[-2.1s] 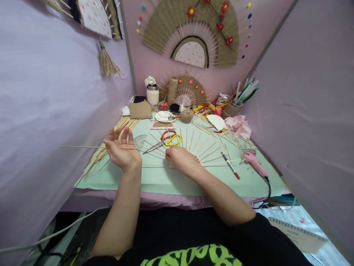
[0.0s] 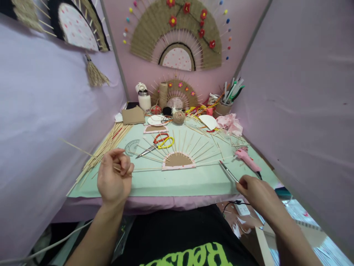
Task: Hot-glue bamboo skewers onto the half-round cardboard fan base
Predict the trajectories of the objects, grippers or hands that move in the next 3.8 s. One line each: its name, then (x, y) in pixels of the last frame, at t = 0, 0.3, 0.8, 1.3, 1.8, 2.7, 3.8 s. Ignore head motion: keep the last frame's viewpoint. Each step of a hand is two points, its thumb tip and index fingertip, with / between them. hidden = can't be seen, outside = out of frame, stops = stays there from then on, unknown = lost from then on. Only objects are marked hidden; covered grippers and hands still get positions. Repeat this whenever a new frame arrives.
bamboo skewer: (91, 154) (59, 161) (57, 163) (63, 161) (99, 166) (138, 166) (140, 165)
red and silver pen: (231, 174) (188, 190) (133, 173) (132, 168) (124, 168) stops
left hand: (110, 151)/(123, 152) (62, 157)/(98, 153) (71, 162)/(90, 159) (75, 161)/(93, 160) (103, 166)/(121, 162) (114, 166)/(120, 161) (114, 164)/(121, 161)
right hand: (239, 182)/(241, 189) (201, 197)/(202, 203) (140, 184)/(139, 182) (135, 178)/(135, 176) (127, 179)/(126, 178) (155, 162)/(155, 167) (155, 162)/(155, 168)

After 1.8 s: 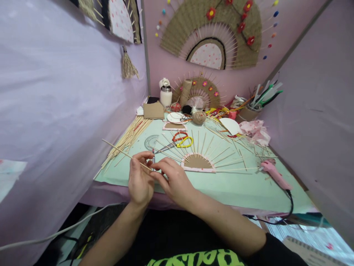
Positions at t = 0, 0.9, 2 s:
bamboo skewer: (128, 156) (158, 160) (160, 160)
right hand: (152, 172)/(150, 172) (174, 159)/(173, 165) (174, 160)/(173, 165)

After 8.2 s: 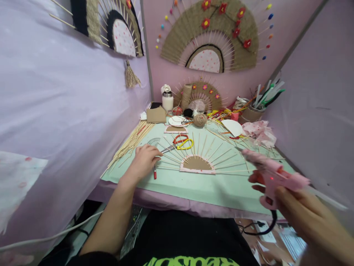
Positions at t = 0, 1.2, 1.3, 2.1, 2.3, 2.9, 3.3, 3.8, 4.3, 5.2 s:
pink hot glue gun: (272, 174) (201, 166) (200, 166) (199, 165) (199, 165) (200, 165) (202, 165) (217, 163) (217, 163) (295, 170)
left hand: (159, 156)/(162, 157) (155, 152)/(157, 158) (156, 153)/(157, 158) (158, 156)/(159, 162) (158, 156)/(159, 162) (159, 157)/(161, 162) (162, 158)/(164, 163) (166, 160)/(166, 166) stops
right hand: (273, 182)/(255, 174) (204, 169)/(201, 179) (203, 169)/(200, 178) (202, 169)/(198, 175) (202, 169)/(198, 176) (205, 169)/(203, 180) (207, 170)/(206, 181) (221, 169)/(218, 180) (222, 169)/(219, 179) (293, 173)/(290, 173)

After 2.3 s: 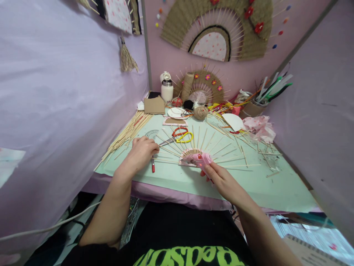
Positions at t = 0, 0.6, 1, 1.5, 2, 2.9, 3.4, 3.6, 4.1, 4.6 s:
pink hot glue gun: (202, 160) (204, 160) (208, 161) (228, 159) (229, 160) (308, 168) (284, 171) (285, 177) stops
left hand: (156, 149)/(157, 155) (157, 149)/(159, 155) (161, 151)/(162, 157) (164, 153)/(164, 159) (166, 154)/(165, 160) (166, 153)/(165, 160) (166, 154)/(165, 161) (166, 155)/(164, 161) (165, 153)/(166, 156) (144, 146)/(146, 147)
right hand: (203, 163)/(198, 170) (205, 164)/(203, 174) (208, 164)/(206, 175) (223, 164)/(218, 175) (225, 165)/(219, 174) (291, 169)/(287, 169) (279, 172)/(288, 168) (276, 167)/(283, 161) (253, 161)/(256, 151) (203, 165)/(199, 161)

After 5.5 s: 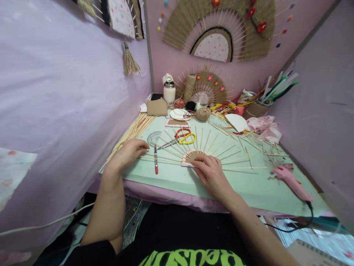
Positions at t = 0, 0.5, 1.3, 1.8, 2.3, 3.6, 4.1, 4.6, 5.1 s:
bamboo skewer: (163, 158) (164, 158) (164, 157) (163, 157) (164, 157) (152, 154) stops
left hand: (147, 150)/(149, 151) (148, 151)/(150, 152) (148, 150)/(151, 151) (149, 150)/(151, 151) (149, 151)/(150, 151) (164, 154)/(172, 155) (179, 161)/(183, 161) stops

